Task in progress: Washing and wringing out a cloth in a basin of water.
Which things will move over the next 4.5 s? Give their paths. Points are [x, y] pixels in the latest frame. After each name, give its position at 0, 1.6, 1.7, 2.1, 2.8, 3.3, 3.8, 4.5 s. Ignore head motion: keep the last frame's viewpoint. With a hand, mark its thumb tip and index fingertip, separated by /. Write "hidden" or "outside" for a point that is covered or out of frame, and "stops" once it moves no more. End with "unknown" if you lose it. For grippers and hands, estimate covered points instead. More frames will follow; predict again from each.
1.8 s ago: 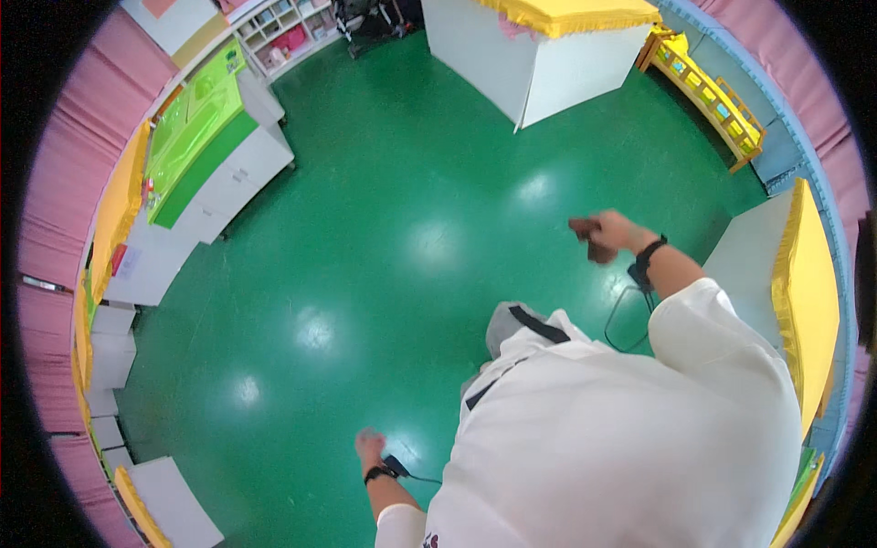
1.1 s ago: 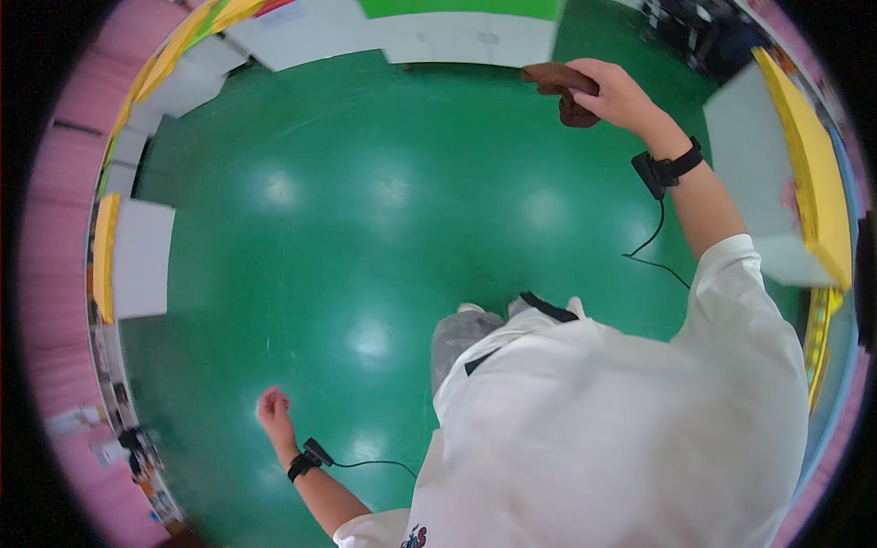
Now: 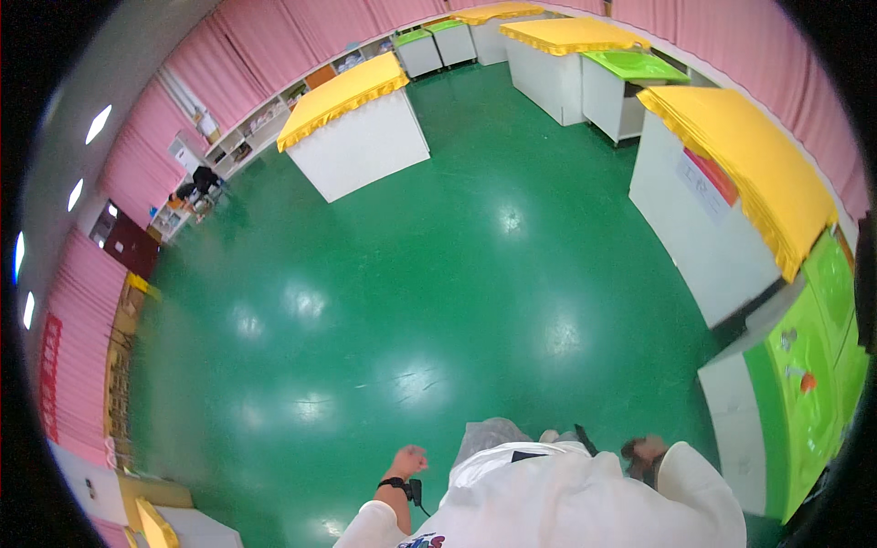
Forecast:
brown cloth: [639, 458] [526, 121] [530, 123] [510, 94] [492, 70] [486, 62] [482, 56] [458, 55]
left hand: [422, 456]/[427, 456] [422, 182]/[426, 186] [424, 183]/[426, 187] [426, 143]/[428, 144] [433, 124]/[434, 127] [422, 77]/[423, 78] [428, 84]/[430, 86] [401, 73]/[402, 73]
right hand: [631, 447]/[635, 440] [531, 121]/[534, 121] [532, 122]/[537, 123] [525, 117]/[531, 121] [492, 68]/[495, 69] [502, 64]/[505, 67] [481, 55]/[483, 56] [457, 55]/[458, 55]

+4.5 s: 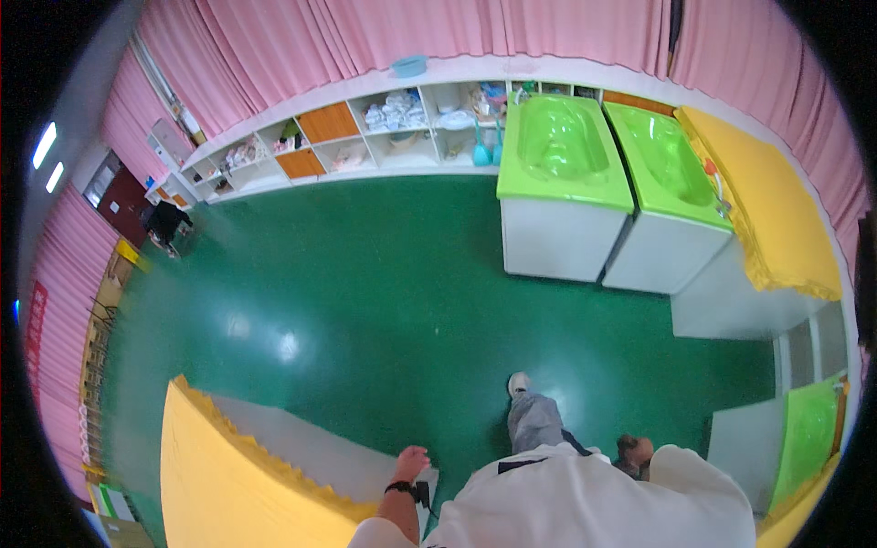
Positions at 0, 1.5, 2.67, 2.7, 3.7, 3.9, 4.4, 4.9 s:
brown cloth: [626, 455] [453, 135] [421, 42] [422, 41] [412, 47] [411, 51] stops
left hand: [420, 454]/[424, 452] [354, 246]/[356, 249] [359, 106]/[360, 104] stops
right hand: [624, 448]/[627, 446] [452, 126]/[458, 127] [428, 43]/[433, 38] [429, 43]/[434, 37] [419, 48]/[416, 45] [416, 52]/[413, 49] [421, 46]/[423, 46] [430, 48]/[433, 50]

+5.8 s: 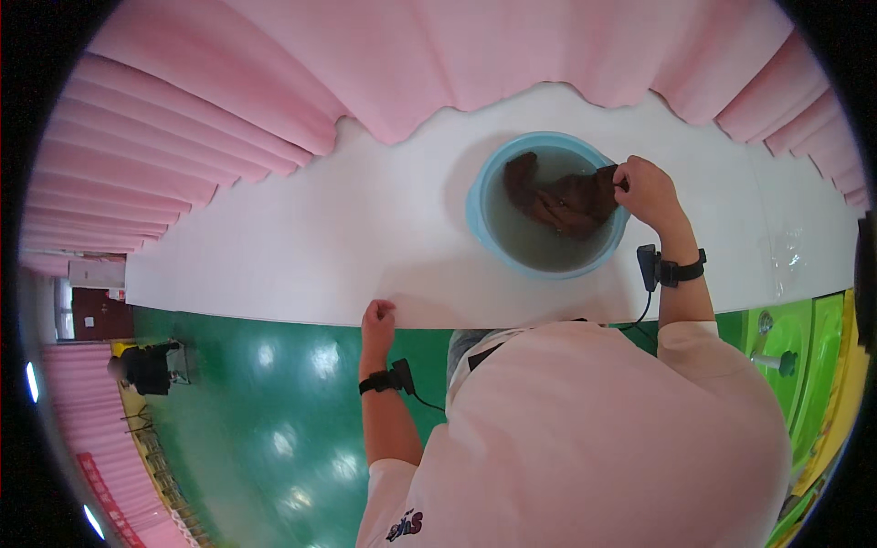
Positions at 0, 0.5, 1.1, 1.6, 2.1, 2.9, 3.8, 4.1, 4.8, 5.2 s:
brown cloth: [563, 200] [559, 198] [561, 196] [546, 205] [542, 206] [548, 217] [539, 215] [545, 234] [550, 217] [555, 223]
left hand: [388, 313]/[390, 308] [388, 314]/[390, 307] [390, 314]/[391, 307] [389, 314]/[390, 308] [390, 315]/[391, 309] [391, 310]/[392, 304] [391, 310]/[392, 305] [394, 311]/[395, 307] [395, 326]/[398, 319] [411, 409]/[416, 407]
right hand: [623, 189]/[623, 182] [603, 178]/[602, 173] [598, 164]/[596, 155] [589, 201]/[587, 194] [574, 221]/[572, 217] [593, 166]/[596, 159] [580, 222]/[579, 219] [588, 203]/[592, 199] [594, 154]/[604, 153] [577, 201]/[582, 200]

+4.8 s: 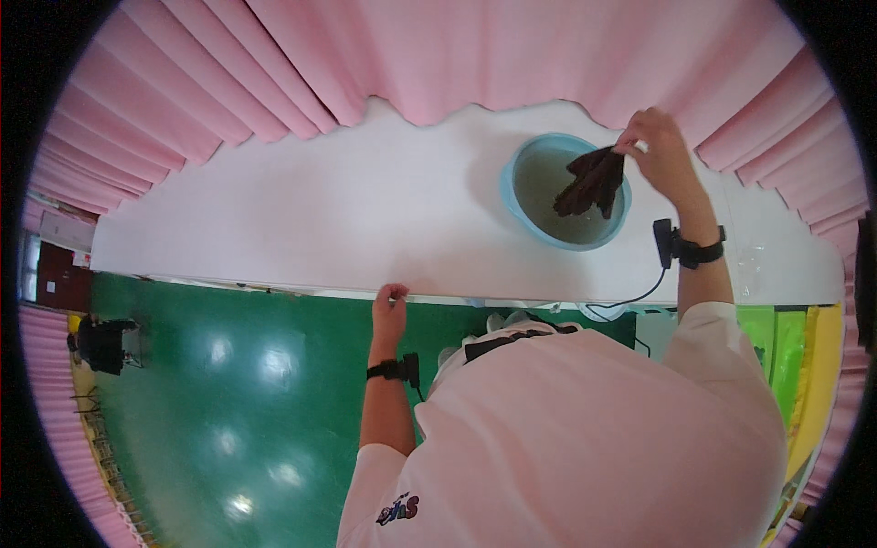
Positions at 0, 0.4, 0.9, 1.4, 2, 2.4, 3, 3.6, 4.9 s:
brown cloth: [591, 184] [570, 208] [556, 203] [565, 207] [556, 201] [561, 204] [563, 206] [552, 200] [556, 204]
left hand: [400, 298]/[404, 291] [394, 396]/[398, 394] [413, 419]/[418, 415] [420, 410]/[416, 404] [414, 402]/[415, 397] [414, 397]/[417, 395] [412, 388]/[415, 385] [412, 398]/[410, 392] [418, 389]/[416, 381]
right hand: [623, 146]/[629, 146] [588, 193]/[592, 193] [578, 183]/[579, 185] [586, 184]/[589, 185] [579, 176]/[583, 175] [588, 180]/[590, 177] [586, 178]/[588, 178] [579, 183]/[584, 177] [580, 194]/[587, 198]

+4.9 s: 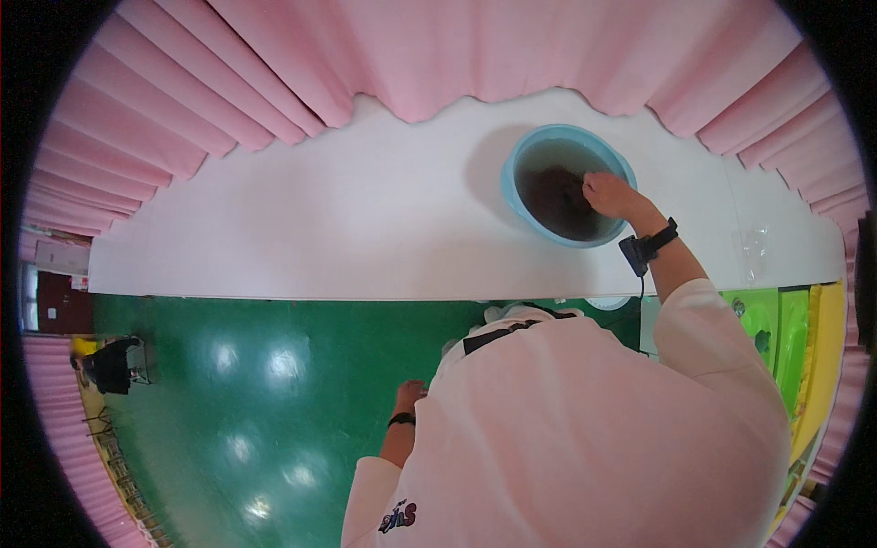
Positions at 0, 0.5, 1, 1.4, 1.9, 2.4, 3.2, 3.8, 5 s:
brown cloth: [558, 199] [560, 196] [589, 181] [574, 197] [556, 196] [590, 163] [557, 198] [587, 161] [556, 194]
right hand: [582, 186]/[589, 190] [586, 184]/[593, 185] [627, 131]/[637, 135] [598, 166]/[606, 168] [572, 183]/[579, 184] [628, 118]/[639, 122] [570, 191]/[576, 191] [626, 115]/[634, 117] [571, 189]/[572, 189]

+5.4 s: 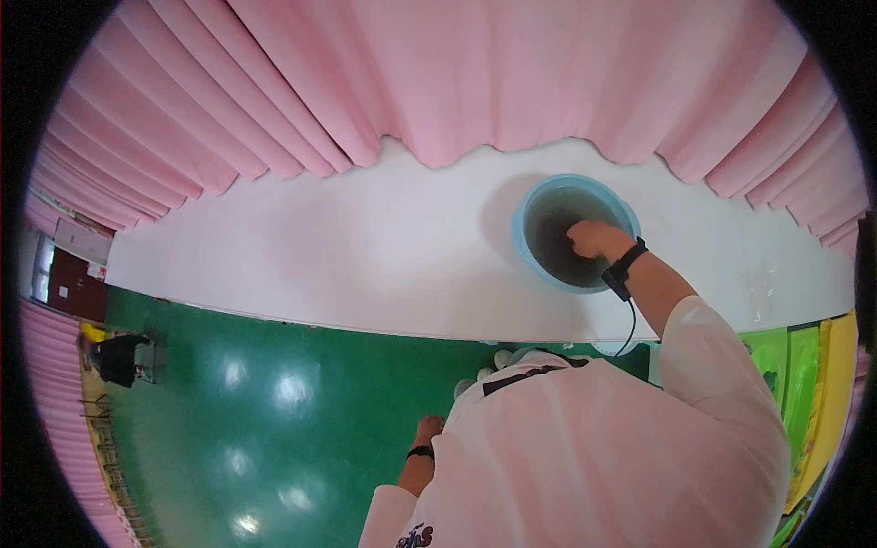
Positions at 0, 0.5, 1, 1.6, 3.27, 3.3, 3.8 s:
brown cloth: [559, 241] [570, 234] [600, 206] [561, 241] [573, 237] [570, 238] [561, 239]
right hand: [580, 243]/[577, 241] [599, 201]/[603, 199] [635, 150]/[649, 150] [575, 232]/[581, 230] [588, 215]/[594, 212] [583, 217]/[589, 214] [569, 245]/[569, 240]

